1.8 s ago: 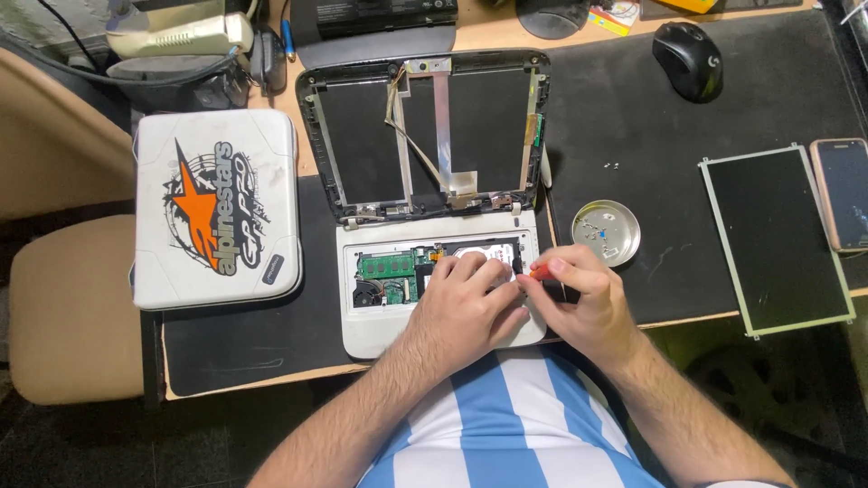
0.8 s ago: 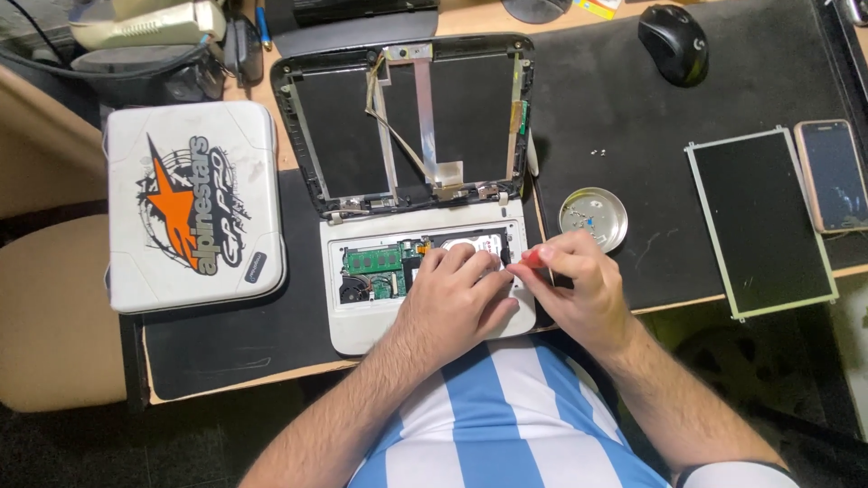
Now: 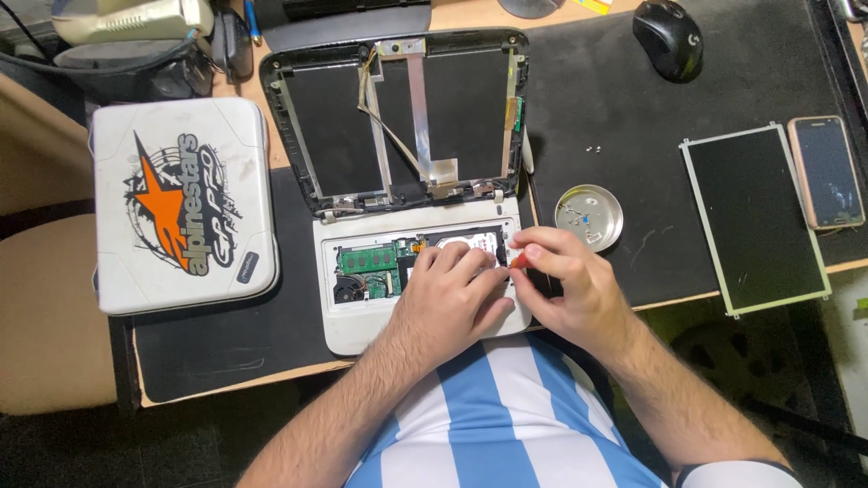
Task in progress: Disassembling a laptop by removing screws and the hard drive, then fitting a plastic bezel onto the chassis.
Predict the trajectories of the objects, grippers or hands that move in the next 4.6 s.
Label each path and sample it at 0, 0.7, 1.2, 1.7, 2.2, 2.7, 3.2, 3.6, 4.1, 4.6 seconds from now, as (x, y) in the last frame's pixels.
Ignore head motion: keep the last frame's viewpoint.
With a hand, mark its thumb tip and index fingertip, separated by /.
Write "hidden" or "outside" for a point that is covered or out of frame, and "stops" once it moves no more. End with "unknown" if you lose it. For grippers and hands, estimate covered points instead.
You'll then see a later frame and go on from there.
orange-red screwdriver: (521, 260) (524, 253) (518, 256) (564, 270) (563, 266) (564, 265) (566, 260) (578, 257) (580, 259) (567, 265)
left hand: (505, 299)/(502, 275) (505, 298)/(503, 275) (507, 299)/(502, 276) (510, 298)/(507, 275) (509, 298)/(509, 274) (509, 299)/(509, 274) (480, 300)/(480, 301) (337, 298)/(332, 322) (340, 289)/(328, 319) (383, 291)/(367, 297)
right hand: (509, 263)/(522, 250) (515, 258)/(534, 246) (508, 262)/(527, 245) (543, 275)/(575, 247) (543, 272)/(581, 246) (543, 271)/(581, 244) (552, 270)/(586, 238) (564, 264)/(601, 224) (564, 264)/(603, 224) (552, 262)/(561, 254)

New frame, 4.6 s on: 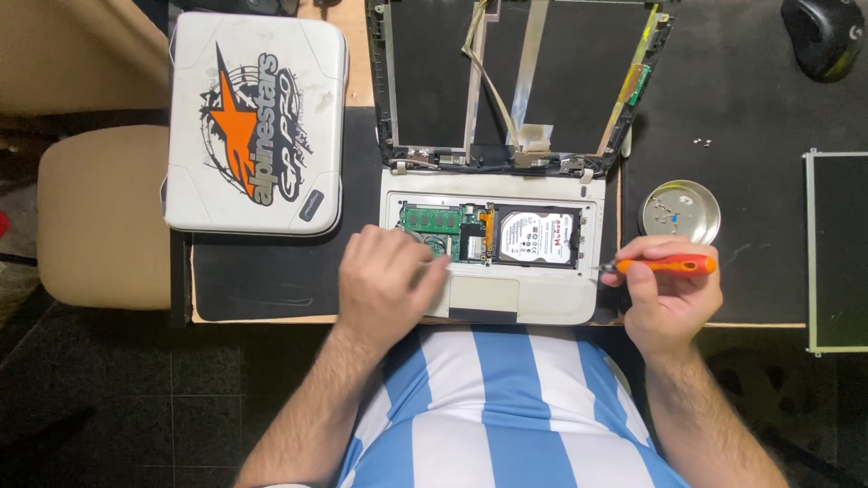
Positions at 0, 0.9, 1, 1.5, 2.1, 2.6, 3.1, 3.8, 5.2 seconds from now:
orange-red screwdriver: (654, 266) (537, 191) (532, 193) (530, 196) (530, 193) (528, 198) (527, 198) (526, 200) (524, 205)
left hand: (447, 256)/(428, 259) (510, 277)/(486, 224) (509, 276)/(487, 225) stops
right hand: (637, 259)/(649, 252) (520, 198)/(551, 158) (519, 199)/(543, 165) (514, 202)/(539, 176) (515, 199)/(539, 174) (514, 203)/(541, 178) (512, 205)/(539, 180) (512, 204)/(539, 182) (508, 206)/(535, 188)

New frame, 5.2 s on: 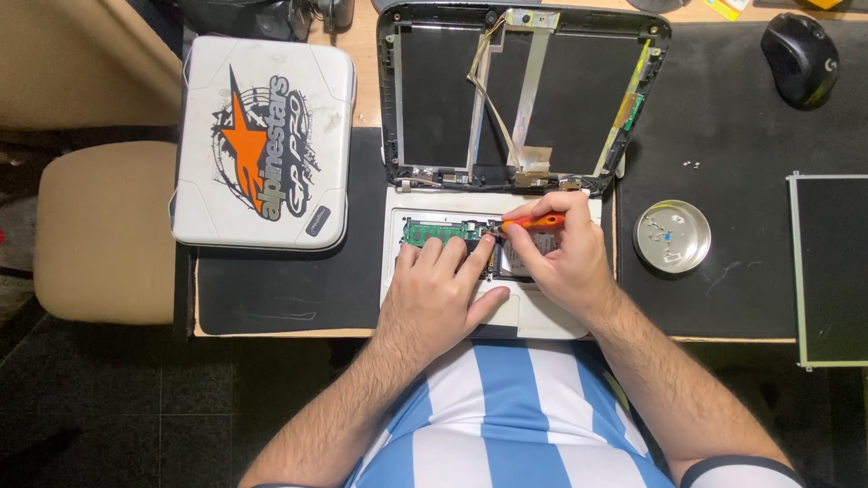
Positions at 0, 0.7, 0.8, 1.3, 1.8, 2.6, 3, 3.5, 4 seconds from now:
orange-red screwdriver: (526, 225) (524, 227) (525, 226) (534, 226) (574, 233) (723, 298) (738, 276) (743, 257) (760, 235)
left hand: (507, 290)/(489, 242) (508, 288)/(490, 242) (505, 288)/(491, 245) (501, 286)/(493, 252) (412, 272)/(417, 270) (410, 274)/(389, 301) (410, 273)/(392, 299) (405, 269)/(386, 295) (396, 268)/(377, 296)
right hand: (510, 226)/(537, 209) (509, 228)/(532, 218) (508, 228)/(533, 216) (518, 225)/(549, 210) (549, 233)/(603, 202) (710, 289)/(763, 262) (725, 267)/(781, 242) (753, 243)/(761, 240) (740, 232)/(778, 222)

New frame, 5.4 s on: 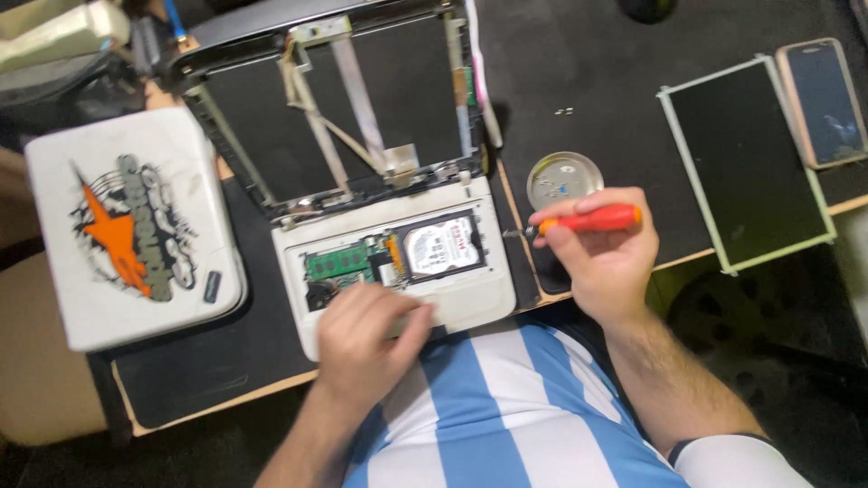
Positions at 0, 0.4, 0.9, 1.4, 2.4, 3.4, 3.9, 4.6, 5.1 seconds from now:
orange-red screwdriver: (575, 224) (517, 251) (513, 254) (512, 254) (533, 258) (493, 268) hidden hidden hidden
left hand: (432, 302)/(420, 313) (450, 270)/(450, 253) (449, 272)/(448, 268) (451, 272)/(451, 267) (473, 298)/(471, 282) (475, 302)/(471, 284) (473, 302)/(468, 287) (338, 323)/(339, 330) (342, 320)/(342, 328)
right hand: (550, 224)/(581, 208) (491, 259)/(516, 236) (488, 263)/(511, 239) (488, 263)/(512, 239) (509, 262)/(547, 223) (493, 267)/(489, 257) (501, 271)/(505, 260) (516, 279)/(509, 273) (517, 283)/(505, 275)

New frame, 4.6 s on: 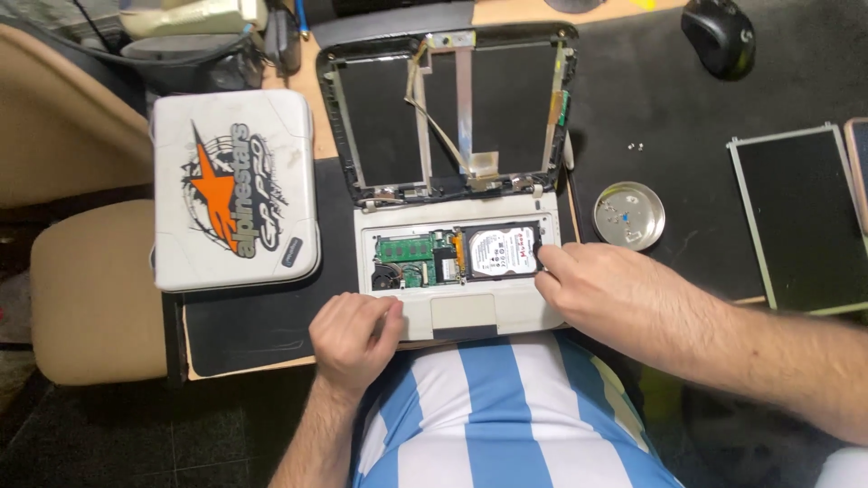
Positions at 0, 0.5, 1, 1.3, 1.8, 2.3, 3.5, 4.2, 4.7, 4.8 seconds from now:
orange-red screwdriver: hidden hidden hidden hidden hidden hidden hidden (693, 203) (672, 209) (671, 209)
right hand: (573, 287)/(566, 281) (574, 291)/(562, 282) (578, 288)/(571, 275) (578, 290)/(567, 279) (581, 286)/(575, 275) (581, 290)/(563, 272) (582, 286)/(567, 277) (686, 191)/(687, 194) (667, 198)/(674, 197) (666, 199)/(673, 198)

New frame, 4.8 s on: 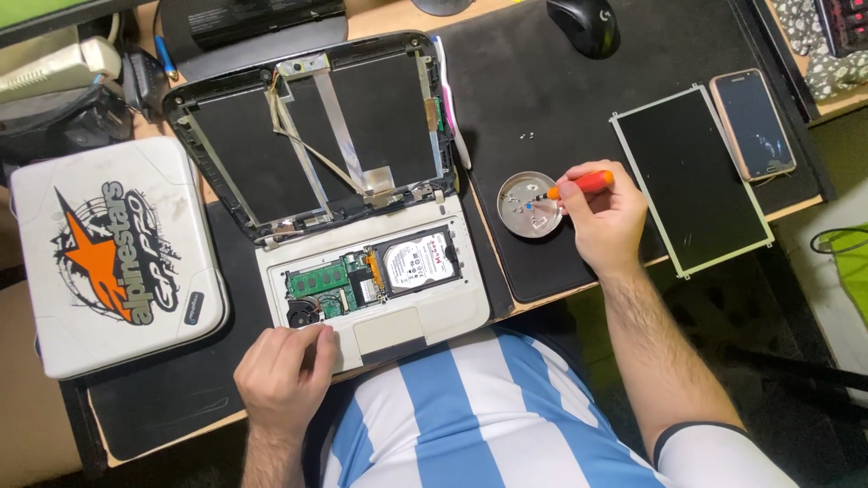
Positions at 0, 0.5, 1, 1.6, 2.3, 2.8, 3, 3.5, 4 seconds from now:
orange-red screwdriver: (570, 188) (575, 193) (575, 193) (567, 182) (560, 188) (579, 182) (571, 184) (568, 186) (441, 249)
left hand: (327, 325)/(322, 333) (325, 325)/(321, 332) (324, 324)/(322, 332) (325, 324)/(320, 332) (325, 324)/(320, 332) (325, 324)/(322, 334) (325, 324)/(324, 333) (326, 324)/(323, 333) (363, 322)/(357, 311)
right hand: (563, 180)/(569, 178) (569, 182)/(572, 182) (567, 185)/(572, 183) (566, 177)/(567, 172) (550, 184)/(556, 176) (581, 171)/(586, 168) (572, 174)/(576, 171) (568, 174)/(573, 172) (449, 236)/(445, 226)

